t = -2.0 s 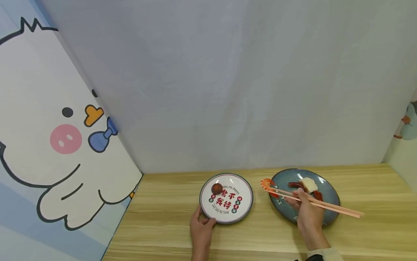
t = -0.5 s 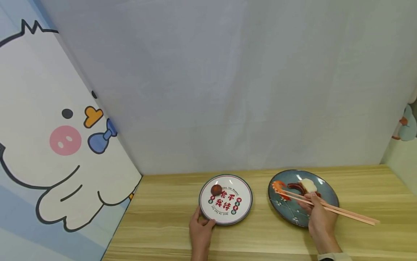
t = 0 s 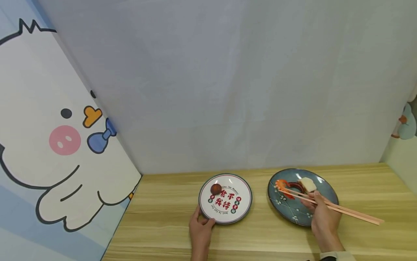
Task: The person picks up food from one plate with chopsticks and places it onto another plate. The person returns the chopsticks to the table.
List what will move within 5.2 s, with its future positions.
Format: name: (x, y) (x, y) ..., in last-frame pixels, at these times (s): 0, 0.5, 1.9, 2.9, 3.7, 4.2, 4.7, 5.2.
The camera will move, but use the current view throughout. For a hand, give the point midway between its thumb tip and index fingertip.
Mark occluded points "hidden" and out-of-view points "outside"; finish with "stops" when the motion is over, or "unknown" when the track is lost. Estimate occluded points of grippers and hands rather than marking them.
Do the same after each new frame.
pair of pink chopsticks: (330, 206) (334, 208) (344, 213) (354, 220) (358, 224) (360, 226) stops
orange shrimp: (283, 188) (286, 189) (294, 194) (300, 200) (303, 203) (305, 205) stops
right hand: (305, 186) (308, 188) (317, 193) (325, 198) (328, 201) stops

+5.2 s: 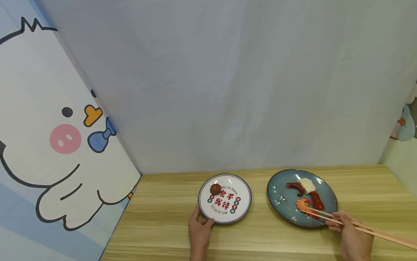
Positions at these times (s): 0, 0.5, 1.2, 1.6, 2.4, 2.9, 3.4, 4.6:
pair of pink chopsticks: (359, 227) (361, 226) (360, 221) (359, 217) (347, 211) (343, 209) (334, 206) (318, 205)
right hand: (328, 204) (333, 203) (334, 200) (327, 195) (313, 189) (308, 187) (301, 187) (287, 186)

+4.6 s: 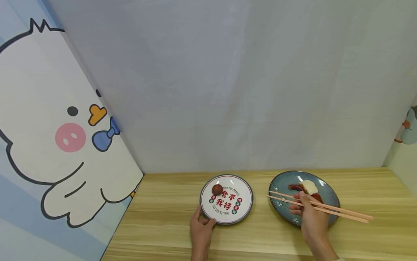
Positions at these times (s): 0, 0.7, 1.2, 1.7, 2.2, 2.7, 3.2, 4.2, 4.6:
pair of pink chopsticks: (321, 207) (311, 205) (305, 203) (296, 201) (285, 197) (280, 197) (275, 196) (269, 195) (265, 194)
right hand: (289, 187) (281, 187) (276, 186) (269, 185) (262, 184) (258, 184) (254, 184) (247, 185) (243, 185)

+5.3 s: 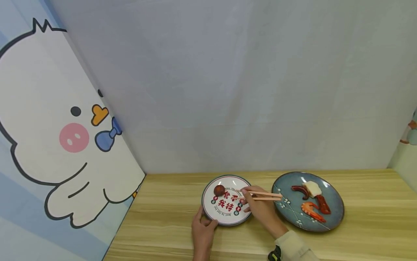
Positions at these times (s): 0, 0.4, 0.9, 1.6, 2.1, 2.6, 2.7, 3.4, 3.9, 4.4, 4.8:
pair of pink chopsticks: (257, 194) (252, 194) (247, 193) (244, 192) (241, 193) (239, 194) (238, 194) (235, 195) (236, 195) (234, 197) (232, 199)
right hand: (237, 187) (233, 186) (229, 185) (226, 185) (223, 186) (222, 187) (221, 187) (219, 189) (220, 190) (218, 192) (216, 195)

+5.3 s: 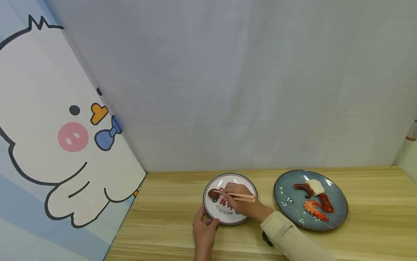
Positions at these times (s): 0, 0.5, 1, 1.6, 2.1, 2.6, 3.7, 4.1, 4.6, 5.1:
pair of pink chopsticks: (234, 196) (240, 191) (239, 194) (233, 197) (234, 193) (234, 192) (241, 190) (244, 190) (249, 190) (255, 189)
round brown food piece: (214, 194) (216, 193) (216, 193) (216, 192) (215, 191) (214, 192) (215, 195) (216, 195) (219, 193) (223, 191)
right hand: (218, 192) (222, 186) (220, 188) (219, 191) (219, 186) (217, 186) (225, 183) (228, 183) (231, 182) (236, 181)

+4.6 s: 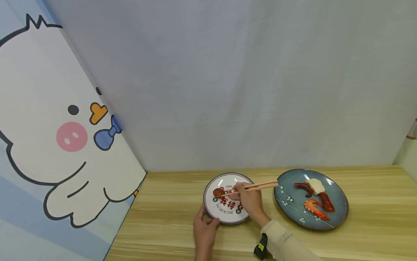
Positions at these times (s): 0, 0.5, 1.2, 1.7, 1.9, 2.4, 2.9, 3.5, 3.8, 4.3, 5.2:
pair of pink chopsticks: (249, 189) (255, 188) (263, 188) (268, 188) (270, 189) (275, 190) (279, 191) (283, 191) (287, 190) (294, 191) (306, 193)
round brown food piece: (219, 193) (223, 191) (229, 188) (232, 188) (234, 188) (237, 188) (240, 188) (243, 187) (247, 186) (252, 185) (263, 183)
right hand: (231, 182) (236, 181) (243, 180) (247, 179) (249, 180) (253, 180) (257, 181) (260, 180) (263, 180) (268, 178) (279, 178)

